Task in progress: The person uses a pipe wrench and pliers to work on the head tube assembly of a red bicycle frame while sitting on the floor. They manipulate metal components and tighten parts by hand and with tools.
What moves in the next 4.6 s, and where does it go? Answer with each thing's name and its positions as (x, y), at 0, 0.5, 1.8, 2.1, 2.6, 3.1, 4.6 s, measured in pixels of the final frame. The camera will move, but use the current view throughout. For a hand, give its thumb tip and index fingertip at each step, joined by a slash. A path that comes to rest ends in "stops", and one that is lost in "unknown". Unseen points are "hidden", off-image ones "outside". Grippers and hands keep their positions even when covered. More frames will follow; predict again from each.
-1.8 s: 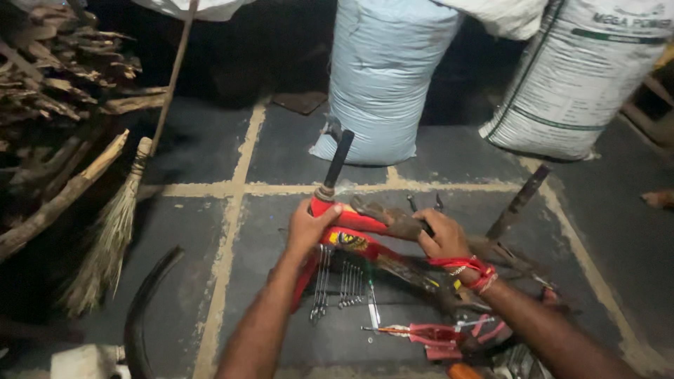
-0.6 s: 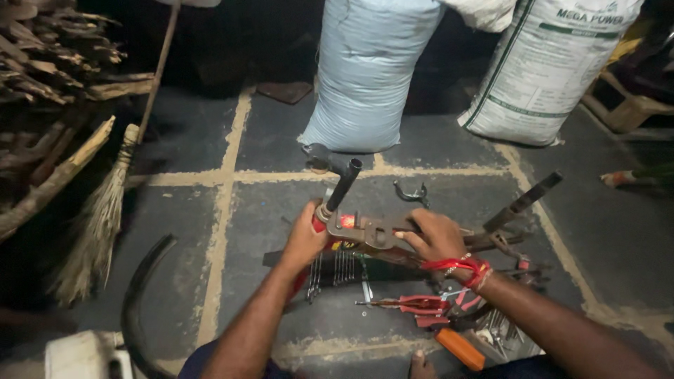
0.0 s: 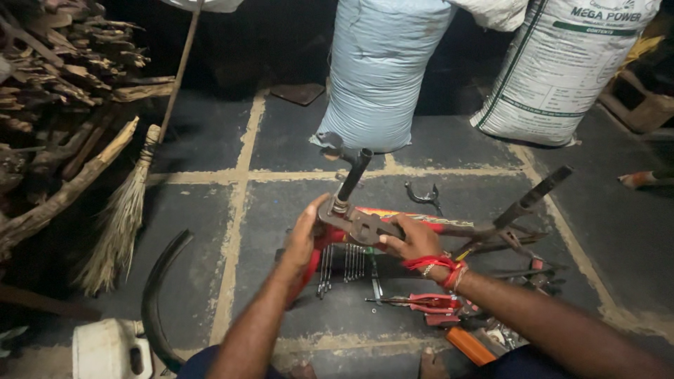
rusty pipe wrench: (374, 230) (366, 240) (374, 231) (375, 229) (374, 215) (377, 212) (364, 220)
red bicycle frame: (417, 230) (415, 229) (410, 243) (409, 246) (407, 240) (411, 236) (409, 241)
left hand: (311, 210)/(326, 200) (326, 205)/(336, 206) (354, 235)/(345, 211) (355, 235)/(347, 212) (354, 236)/(343, 219) (351, 236)/(330, 198) (324, 256)/(293, 235)
right hand: (382, 238)/(391, 223) (378, 262)/(379, 244) (386, 238)/(378, 208) (391, 236)/(380, 205) (387, 204)/(366, 192) (390, 215)/(374, 195) (376, 231)/(382, 220)

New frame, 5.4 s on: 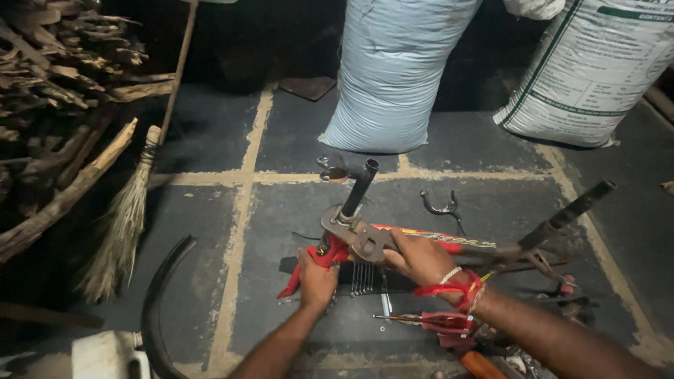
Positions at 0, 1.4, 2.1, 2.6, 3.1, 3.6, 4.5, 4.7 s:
rusty pipe wrench: (375, 242) (379, 229) (397, 233) (391, 245) (380, 244) (386, 237) (415, 260) (421, 269)
red bicycle frame: (423, 244) (416, 257) (422, 259) (427, 256) (423, 253) (422, 262) (421, 251) (427, 244)
left hand: (334, 264)/(309, 247) (322, 286)/(308, 252) (325, 283)/(308, 249) (329, 274)/(305, 247) (330, 272)/(304, 247) (326, 279)/(309, 247) stops
right hand: (386, 253)/(394, 235) (391, 206)/(380, 196) (408, 214)/(395, 194) (407, 252)/(413, 235) (400, 250)/(393, 231) (401, 243)/(388, 217) (430, 251)/(441, 233) (436, 278)/(442, 263)

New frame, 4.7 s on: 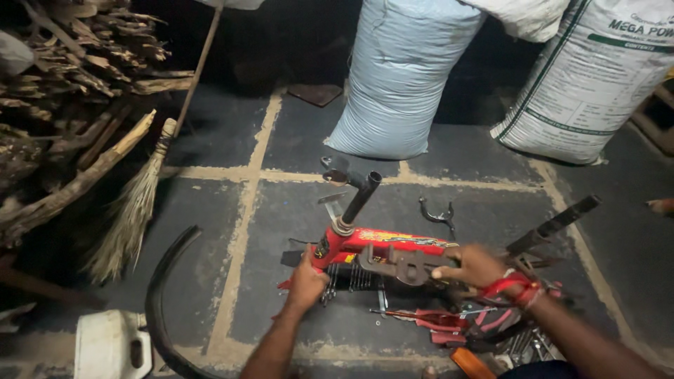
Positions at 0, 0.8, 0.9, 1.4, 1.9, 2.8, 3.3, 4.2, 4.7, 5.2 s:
rusty pipe wrench: (419, 267) (378, 242) (378, 241) (386, 227) (392, 203) (380, 216) (391, 204) (388, 199) (382, 215) (379, 217)
red bicycle frame: (424, 246) (419, 245) (419, 243) (420, 242) (433, 221) (428, 224) (426, 223) (424, 225) (419, 239) (416, 240)
left hand: (323, 275)/(306, 241) (326, 272)/(305, 243) (328, 269)/(306, 239) (330, 249)/(319, 223) (342, 225)/(334, 200) (365, 198)/(357, 190) (368, 199)/(358, 179) (362, 223)/(336, 187) (338, 247)/(315, 217) (327, 240)/(313, 213)
right hand: (433, 276)/(439, 263) (402, 252)/(411, 245) (403, 250)/(409, 239) (410, 236)/(417, 224) (409, 222)/(408, 203) (396, 237)/(399, 211) (419, 211)/(404, 188) (413, 211)/(407, 194) (412, 225)/(406, 209) (410, 229)/(402, 213)

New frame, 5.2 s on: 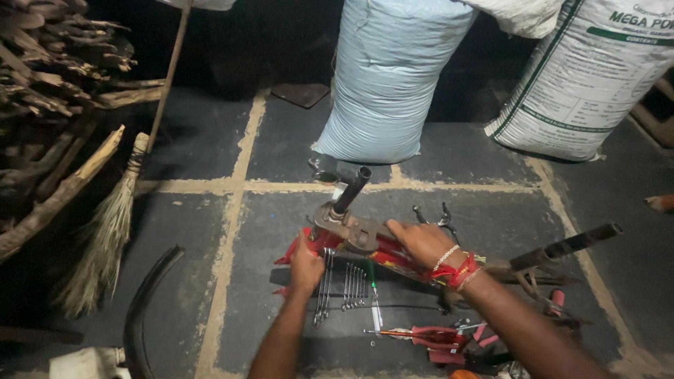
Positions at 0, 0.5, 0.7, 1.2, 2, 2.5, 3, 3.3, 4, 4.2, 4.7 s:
rusty pipe wrench: (369, 234) (369, 215) (384, 233) (374, 254) (367, 247) (367, 247) (369, 224) (368, 221) (379, 236) stops
left hand: (315, 256)/(300, 228) (313, 261)/(313, 232) (313, 259)/(303, 227) (317, 258)/(314, 228) (315, 262)/(303, 230) (314, 265)/(300, 233) (317, 268)/(306, 234) (316, 268)/(305, 235) (312, 270)/(312, 237) (312, 270)/(308, 236) (310, 271)/(305, 237)
right hand: (402, 247)/(394, 229) (396, 203)/(380, 194) (399, 240)/(414, 225) (393, 267)/(404, 258) (390, 263)/(391, 274) (380, 269)/(390, 251) (400, 203)/(390, 197) (390, 196)/(377, 185) (392, 241)/(409, 222) (395, 240)/(414, 236) (388, 246)/(411, 235)

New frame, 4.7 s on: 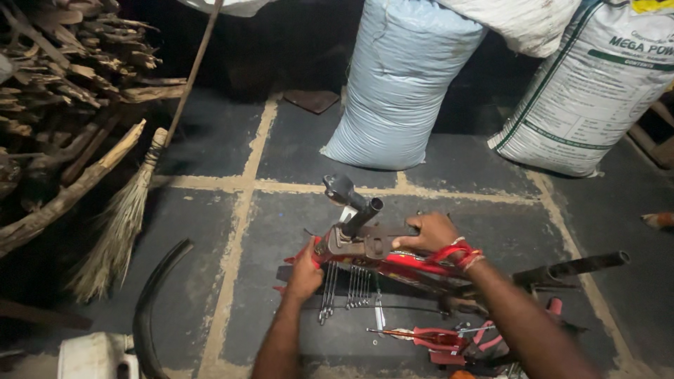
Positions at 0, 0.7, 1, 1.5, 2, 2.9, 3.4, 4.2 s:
rusty pipe wrench: (383, 240) (381, 236) (382, 236) (381, 235) (380, 238) (381, 230) (374, 215) (367, 286)
left hand: (316, 269)/(312, 236) (319, 268)/(311, 234) (317, 267)/(311, 234) (319, 267)/(310, 235) (317, 267)/(310, 236) (318, 265)/(309, 232) (317, 267)/(308, 233) (332, 254)/(315, 229)
right hand: (394, 245)/(416, 236) (393, 238)/(404, 225) (393, 236)/(408, 227) (393, 235)/(408, 228) (390, 241)/(405, 225) (391, 238)/(403, 218) (386, 199)/(395, 188) (397, 308)/(401, 313)

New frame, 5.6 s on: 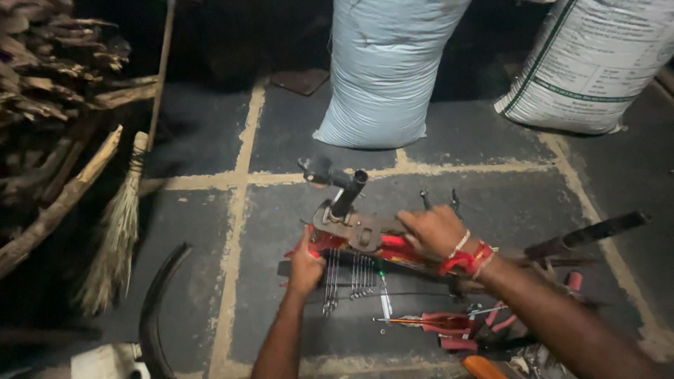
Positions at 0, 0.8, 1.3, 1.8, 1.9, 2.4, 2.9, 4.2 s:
rusty pipe wrench: (373, 233) (384, 228) (393, 259) (380, 255) (374, 254) (383, 243) (366, 211) (371, 262)
red bicycle frame: (416, 251) (426, 259) (429, 264) (428, 248) (427, 247) (429, 256) (425, 250) (427, 246)
left hand: (319, 259)/(304, 224) (320, 271)/(316, 236) (322, 270)/(314, 236) (321, 265)/(312, 231) stops
right hand: (407, 239)/(404, 222) (397, 229)/(404, 202) (404, 260)/(414, 232) (398, 268)/(417, 260) (396, 266)/(412, 261) (396, 255)/(404, 230) (383, 178)/(379, 170) (403, 289)/(406, 280)

